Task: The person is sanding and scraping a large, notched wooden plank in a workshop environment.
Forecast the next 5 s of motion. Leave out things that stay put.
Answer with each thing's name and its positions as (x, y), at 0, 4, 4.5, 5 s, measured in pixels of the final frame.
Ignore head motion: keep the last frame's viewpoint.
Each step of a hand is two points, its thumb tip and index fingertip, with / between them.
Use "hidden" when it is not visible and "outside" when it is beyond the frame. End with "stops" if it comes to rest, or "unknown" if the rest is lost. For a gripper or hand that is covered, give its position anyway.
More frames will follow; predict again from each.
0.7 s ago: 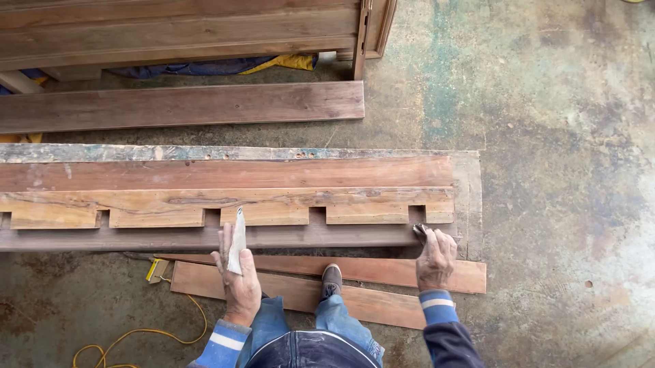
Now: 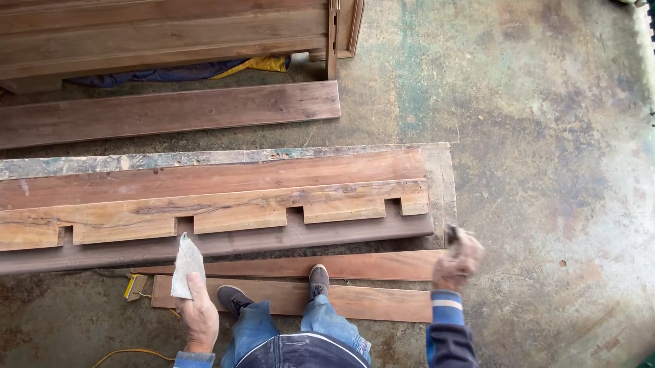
large white sandpaper pad: (187, 268) (377, 296) (272, 284) (247, 276)
small folded dark sandpaper: (452, 235) (391, 212) (414, 208) (421, 203)
left hand: (193, 275)/(192, 261) (390, 282)/(365, 289) (286, 274)/(253, 278) (267, 267)/(235, 263)
right hand: (455, 236)/(455, 229) (400, 209)/(395, 213) (412, 214)/(412, 211) unknown

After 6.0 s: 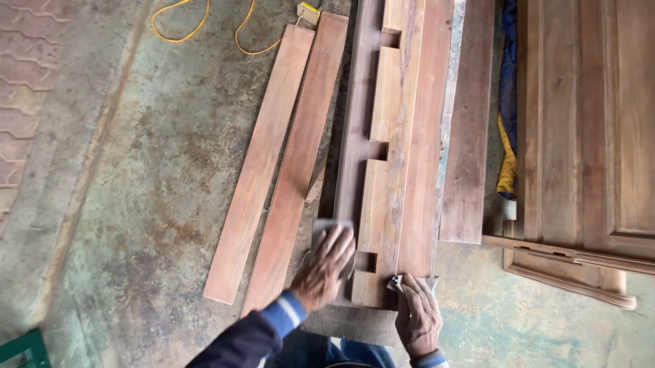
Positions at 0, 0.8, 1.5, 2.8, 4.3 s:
large white sandpaper pad: (333, 238) (328, 247) (328, 279) (346, 141) (331, 167)
small folded dark sandpaper: (409, 284) (408, 282) (410, 275) (387, 254) (385, 258)
left hand: (347, 274)/(355, 239) (341, 267)/(351, 244) (342, 303)/(348, 274) (357, 160)/(363, 132) (340, 193)/(348, 159)
right hand: (403, 290)/(404, 284) (402, 288)/(403, 281) (404, 282)/(404, 275) (380, 262)/(382, 256) (376, 262)/(379, 261)

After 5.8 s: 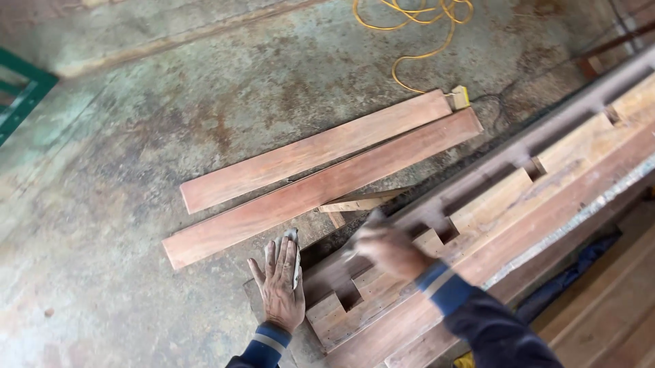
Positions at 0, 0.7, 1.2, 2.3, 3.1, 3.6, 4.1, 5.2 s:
large white sandpaper pad: (292, 254) (288, 323) (301, 305) (323, 314) (326, 307) (325, 310) (326, 308) (321, 312)
small folded dark sandpaper: (353, 250) (278, 286) (370, 218) (421, 198) (372, 216) (318, 259) (294, 274) (281, 292)
left hand: (296, 271)/(290, 240) (313, 335)/(291, 321) (320, 301)/(287, 306) (353, 291)/(318, 298) (356, 287)/(319, 294) (354, 287)/(316, 297) stops
right hand: (357, 248)/(356, 252) (282, 277)/(288, 281) (376, 216)/(376, 214) (430, 199)/(428, 190) (374, 213)/(370, 214) (324, 255)/(320, 254) (300, 268)/(295, 267) (290, 284)/(284, 286)

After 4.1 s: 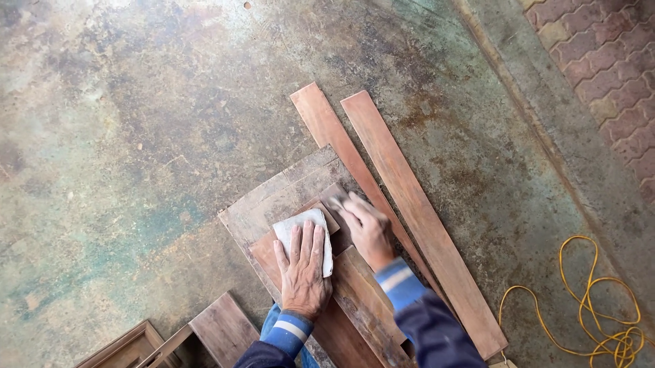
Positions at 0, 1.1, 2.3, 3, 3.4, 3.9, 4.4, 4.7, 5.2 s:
large white sandpaper pad: (304, 236) (300, 231) (299, 229) (299, 231) (295, 229) (292, 223) (298, 224) (297, 217) (328, 276)
small folded dark sandpaper: (337, 202) (320, 190) (376, 265) (336, 205) (381, 256) (427, 332) (424, 333) (449, 353) outside
left hand: (324, 265)/(317, 225) (322, 261)/(314, 222) (315, 258)/(313, 223) (315, 260)/(313, 223) (314, 257)/(311, 220) (309, 251)/(308, 217) (314, 245)/(311, 214) (314, 240)/(309, 207) (342, 306)/(341, 274)
right hand: (344, 208)/(343, 203) (328, 198)/(326, 193) (383, 277)/(387, 275) (343, 217)/(344, 207) (380, 266)/(387, 255) (432, 350)/(433, 339) (427, 344)/(430, 335) (450, 367)/(453, 360) outside

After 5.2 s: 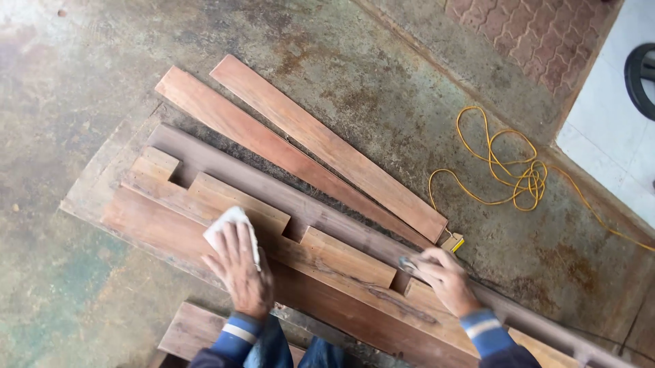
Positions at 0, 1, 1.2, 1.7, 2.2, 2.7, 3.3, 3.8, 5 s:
large white sandpaper pad: (231, 233) (260, 255) (258, 253) (263, 255) (267, 265) (248, 251) (240, 248) (237, 246) (288, 245)
small folded dark sandpaper: (407, 264) (270, 186) (295, 200) (220, 164) (186, 163) (312, 217) (312, 223) (295, 215) (419, 275)
left hand: (260, 253)/(242, 225) (287, 267)/(267, 241) (287, 267)/(266, 240) (290, 268)/(268, 241) (289, 265)/(272, 251) (278, 265)/(257, 236) (267, 260)/(250, 235) (265, 259)/(248, 234) (311, 268)/(303, 237)
right hand: (418, 272)/(414, 263) (281, 192)/(282, 187) (305, 205)/(306, 200) (232, 172)/(234, 167) (198, 168)/(201, 166) (324, 224)/(321, 216) (322, 230)/(322, 221) (304, 220)/(303, 212) (427, 281)/(426, 276)

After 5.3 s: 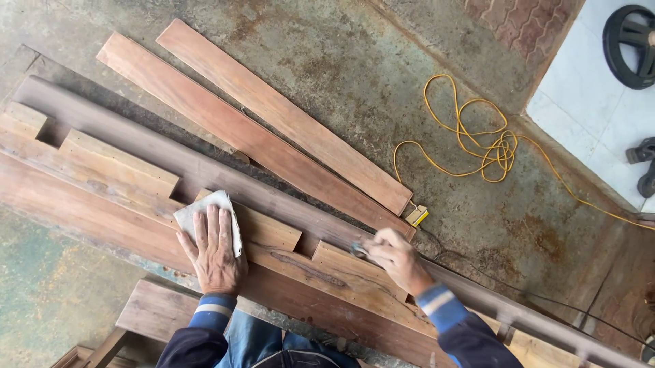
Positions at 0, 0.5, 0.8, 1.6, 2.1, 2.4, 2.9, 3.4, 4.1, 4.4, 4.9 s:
large white sandpaper pad: (208, 218) (211, 222) (219, 229) (231, 246) (207, 232) (188, 213) (196, 199) (319, 254) stops
small folded dark sandpaper: (359, 248) (333, 221) (312, 215) (105, 144) (167, 174) (310, 223) (312, 212) (481, 295) (441, 277) (369, 241) (410, 249)
left hand: (236, 239)/(224, 209) (238, 240)/(225, 209) (247, 250)/(232, 216) (251, 242)/(241, 234) (235, 253)/(217, 218) (218, 235)/(204, 201) (223, 217)/(210, 189) (340, 274)/(329, 245) (340, 276)/(332, 249) (340, 274)/(331, 247) (337, 275)/(327, 247)
right hand: (368, 256)/(371, 255) (341, 228)/(343, 226) (318, 223)/(322, 218) (115, 149)/(126, 146) (181, 178)/(185, 176) (320, 232)/(322, 228) (318, 217)/(322, 219) (489, 299)/(487, 300) (451, 282)/(457, 284) (381, 244)/(382, 245) (417, 250)/(414, 248)

